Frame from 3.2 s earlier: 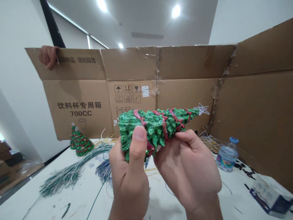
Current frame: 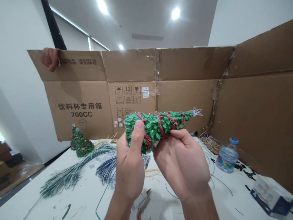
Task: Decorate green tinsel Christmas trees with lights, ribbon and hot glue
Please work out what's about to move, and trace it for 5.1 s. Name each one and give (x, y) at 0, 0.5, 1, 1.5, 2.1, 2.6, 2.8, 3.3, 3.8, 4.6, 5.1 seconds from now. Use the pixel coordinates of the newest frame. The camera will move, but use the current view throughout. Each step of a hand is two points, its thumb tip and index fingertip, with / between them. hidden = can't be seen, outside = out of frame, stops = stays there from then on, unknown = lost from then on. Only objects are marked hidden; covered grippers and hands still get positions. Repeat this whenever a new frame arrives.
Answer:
green Christmas tree with red garland and clear star: (156, 127) (157, 126) (156, 126) (156, 127) (156, 127) (148, 124) (148, 125) (154, 117) (148, 116) (142, 119) (146, 118)
left hand: (142, 119)/(150, 120) (147, 120)/(151, 122) (148, 121)/(151, 123) (148, 120)/(149, 138) (147, 120)/(148, 132) (132, 117)/(140, 114) (133, 117)/(142, 115) (144, 118)/(146, 114) (148, 120)/(140, 111) (142, 117)/(138, 112) (145, 118)/(144, 115)
right hand: (170, 126)/(161, 109) (173, 127)/(162, 109) (171, 126)/(163, 108) (172, 126)/(163, 108) (171, 126)/(159, 109) (158, 121)/(158, 115) (161, 118)/(158, 114) (163, 117)/(166, 111) (149, 126)/(157, 113) (145, 128)/(152, 113) (156, 122)/(158, 112)

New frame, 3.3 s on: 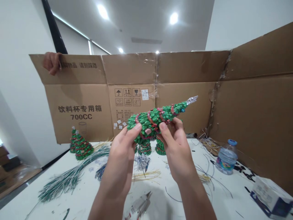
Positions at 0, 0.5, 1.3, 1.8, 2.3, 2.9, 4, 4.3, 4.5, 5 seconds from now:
green Christmas tree with red garland and clear star: (154, 120) (148, 120) (142, 122) (146, 122) (149, 122) (151, 124) (153, 123) (153, 124) (153, 123) (173, 133)
left hand: (143, 121)/(146, 117) (147, 123)/(140, 114) (142, 120)/(138, 116) (144, 121)/(144, 119) (149, 122)/(144, 119) (155, 127)/(147, 122) (159, 133)/(148, 123) (160, 134)/(147, 121) (161, 131)/(146, 121) (156, 131)/(144, 137)
right hand: (162, 121)/(165, 114) (149, 129)/(156, 117) (145, 131)/(152, 116) (156, 126)/(158, 115) (162, 121)/(161, 117) (165, 120)/(164, 122) (168, 123)/(167, 126) (170, 123)/(169, 124) (168, 124)/(167, 114) (189, 124)/(185, 114)

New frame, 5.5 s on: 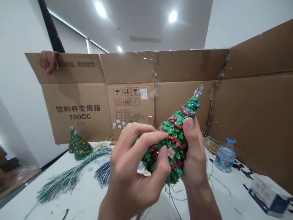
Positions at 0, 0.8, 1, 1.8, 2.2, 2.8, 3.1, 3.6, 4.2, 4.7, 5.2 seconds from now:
green Christmas tree with red garland and clear star: (173, 139) (173, 140) (173, 140) (172, 142) (172, 143) (171, 143) (171, 142) (172, 143) (172, 143) (171, 145) (170, 145)
left hand: (158, 146)/(167, 140) (153, 151)/(171, 142) (152, 151)/(170, 143) (151, 154)/(169, 145) (149, 153)/(169, 146) (150, 158)/(169, 146) (147, 157)/(167, 146) (150, 154)/(169, 145) (150, 157)/(169, 144) (151, 156)/(170, 149) (149, 155)/(169, 151)
right hand: (183, 119)/(177, 122) (177, 119)/(174, 119) (177, 118)/(174, 120) (176, 120)/(173, 120) (176, 121)/(173, 122) (176, 121)/(172, 122) (175, 122)/(172, 123) (176, 120)/(172, 122) (177, 120)/(173, 123) (174, 121)/(172, 123) (172, 122)/(171, 123)

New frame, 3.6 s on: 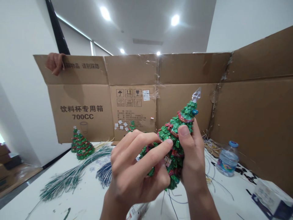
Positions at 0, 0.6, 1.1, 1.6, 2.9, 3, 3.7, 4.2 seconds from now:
left hand: (153, 154)/(171, 145) (154, 156)/(172, 144) (154, 155)/(172, 149) (153, 154)/(171, 151) (156, 158)/(172, 148) (156, 157)/(173, 150) (157, 159)/(171, 150) (160, 165)/(170, 148)

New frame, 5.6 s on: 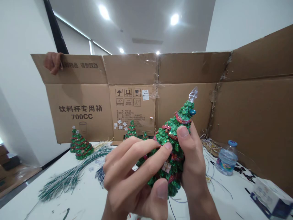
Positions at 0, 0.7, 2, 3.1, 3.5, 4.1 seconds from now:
left hand: (167, 172)/(170, 148) (168, 168)/(171, 148) (156, 145)/(157, 142) (166, 144)/(155, 142) (160, 140)/(158, 139) (160, 158)/(175, 150)
right hand: (178, 121)/(172, 128) (176, 126)/(170, 118) (171, 126)/(171, 129) (174, 139)/(175, 129) (178, 126)/(174, 126) (180, 126)/(177, 131)

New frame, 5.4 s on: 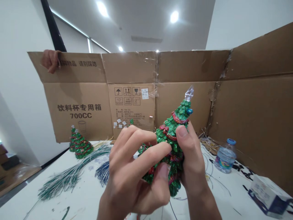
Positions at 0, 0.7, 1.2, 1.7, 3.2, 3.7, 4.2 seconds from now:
left hand: (156, 158)/(173, 153) (153, 160)/(171, 151) (151, 154)/(171, 152) (153, 157)/(171, 152) (179, 181)/(171, 148) (177, 185)/(172, 149) (183, 183)/(172, 147)
right hand: (176, 125)/(169, 127) (174, 124)/(167, 120) (174, 124)/(166, 124) (174, 125)/(168, 115) (173, 123)/(167, 118) (175, 120)/(168, 124) (175, 120)/(168, 121)

